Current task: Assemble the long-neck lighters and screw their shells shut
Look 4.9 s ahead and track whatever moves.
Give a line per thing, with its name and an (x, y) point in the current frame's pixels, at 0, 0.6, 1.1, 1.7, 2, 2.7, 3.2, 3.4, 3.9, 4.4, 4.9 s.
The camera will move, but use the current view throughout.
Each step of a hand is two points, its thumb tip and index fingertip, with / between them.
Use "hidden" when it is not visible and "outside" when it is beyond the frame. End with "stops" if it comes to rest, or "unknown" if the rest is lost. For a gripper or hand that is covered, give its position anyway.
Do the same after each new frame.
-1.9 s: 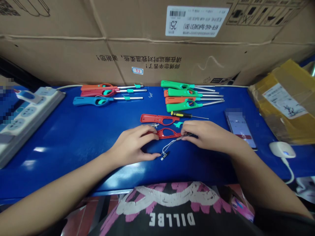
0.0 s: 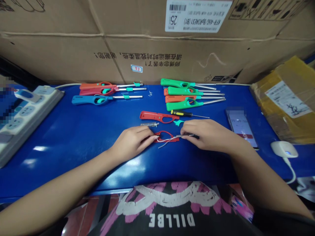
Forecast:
teal plastic trigger: (178, 123) (178, 123) (178, 123) (178, 126) (175, 128) (175, 127) (166, 134) (165, 136) (165, 139) stops
black igniter with wires: (157, 137) (157, 137) (154, 136) (151, 134) (155, 134) (156, 136) hidden hidden hidden hidden hidden
left hand: (157, 138)/(153, 139) (156, 137)/(152, 140) (156, 136)/(149, 139) (152, 138)/(152, 136) (152, 137)/(156, 133) (153, 138)/(156, 135) (154, 139)/(156, 137) (154, 141)/(157, 139) (154, 142)/(160, 139) (152, 141)/(161, 140) (153, 143)/(160, 142)
right hand: (184, 137)/(185, 138) (183, 138)/(184, 141) (182, 137)/(183, 140) (182, 128)/(179, 125) (177, 131)/(175, 127) (176, 122)/(170, 125) (167, 135)/(164, 132) (167, 136)/(163, 136) (167, 138)/(162, 138) (164, 140)/(161, 137) (165, 140)/(165, 135)

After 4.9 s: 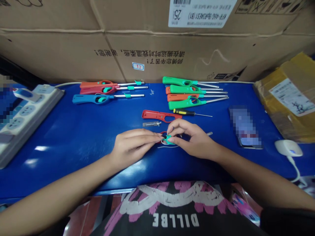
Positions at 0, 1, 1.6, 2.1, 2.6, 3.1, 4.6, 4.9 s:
left hand: (156, 142)/(164, 142) (157, 137)/(160, 135) (155, 138)/(160, 136) (155, 141)/(160, 139) (155, 141)/(160, 140) (155, 142)/(161, 139) stops
right hand: (169, 140)/(169, 135) (168, 143)/(167, 138) (167, 140)/(166, 137) (171, 141)/(165, 140) (170, 143)/(168, 145) (174, 142)/(170, 144) (176, 143)/(173, 144) (175, 141)/(172, 142)

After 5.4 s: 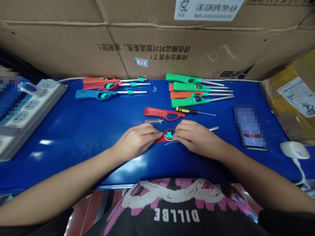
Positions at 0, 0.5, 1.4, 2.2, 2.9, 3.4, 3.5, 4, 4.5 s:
left hand: (158, 139)/(164, 137) (159, 139)/(169, 134) (155, 137)/(163, 131) (156, 136)/(163, 132) (155, 135)/(162, 131) (155, 136)/(162, 132) stops
right hand: (174, 138)/(175, 142) (173, 136)/(174, 139) (185, 137)/(184, 133) (186, 132)/(179, 132) (185, 131)/(179, 135) (172, 139)/(171, 137) (172, 137)/(171, 136) stops

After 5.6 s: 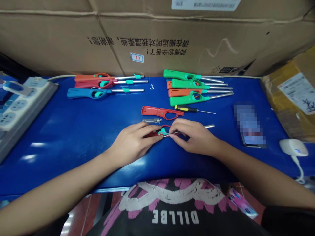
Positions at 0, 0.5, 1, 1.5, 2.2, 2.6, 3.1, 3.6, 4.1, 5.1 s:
clear gas tank: (153, 121) (153, 121) (153, 121) (153, 121) (152, 122) (151, 121) (157, 128) (157, 132) (159, 134) (159, 137)
left hand: (157, 141)/(164, 137) (155, 142)/(164, 138) (157, 142)/(164, 137) (157, 139)/(162, 135) (149, 124)/(149, 117) (149, 121)/(148, 118) (155, 126)/(147, 140) (156, 128)/(148, 142) (157, 130)/(148, 145) (158, 133)/(149, 147)
right hand: (172, 136)/(171, 137) (172, 135)/(171, 136) (172, 134)/(171, 136) (181, 131)/(182, 133) (175, 136)/(172, 132) (171, 136)/(167, 132) (172, 134)/(172, 136) (173, 132)/(172, 133) (173, 134)/(171, 136) (173, 136)/(172, 140)

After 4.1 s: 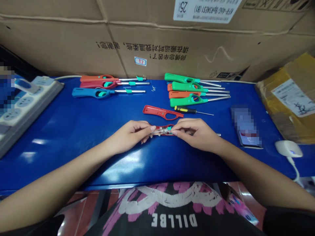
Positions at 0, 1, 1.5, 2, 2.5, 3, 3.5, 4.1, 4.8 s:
clear gas tank: (159, 132) (159, 134) (162, 134) (163, 136) (163, 138) (164, 140) (164, 139) (154, 133) (155, 133)
left hand: (158, 128)/(148, 142) (159, 131)/(149, 144) (160, 132)/(158, 140) (161, 136)/(161, 142) (160, 138)/(162, 142) (161, 139)/(163, 143) (161, 138)/(163, 141) (153, 134)/(156, 132) (154, 134)/(157, 134)
right hand: (173, 132)/(171, 134) (173, 134)/(172, 138) (173, 134)/(172, 138) (173, 136)/(173, 140) (173, 137)/(171, 141) (174, 139)/(171, 144) (173, 139)/(170, 143) (178, 133)/(173, 132) (171, 146)/(160, 135)

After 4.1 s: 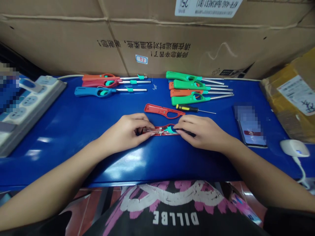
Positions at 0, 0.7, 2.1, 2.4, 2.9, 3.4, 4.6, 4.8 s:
left hand: (154, 133)/(158, 130) (155, 133)/(158, 132) (158, 140)/(168, 134) (159, 138)/(170, 133) (157, 138)/(169, 133) (157, 138)/(168, 134) (157, 134)/(160, 131) (157, 134)/(160, 131)
right hand: (179, 131)/(175, 130) (172, 145)/(161, 134) (177, 136)/(177, 133) (177, 133)/(177, 134) (177, 132)/(175, 134) (181, 131)/(179, 133) (184, 122)/(176, 120) (183, 123)/(182, 122)

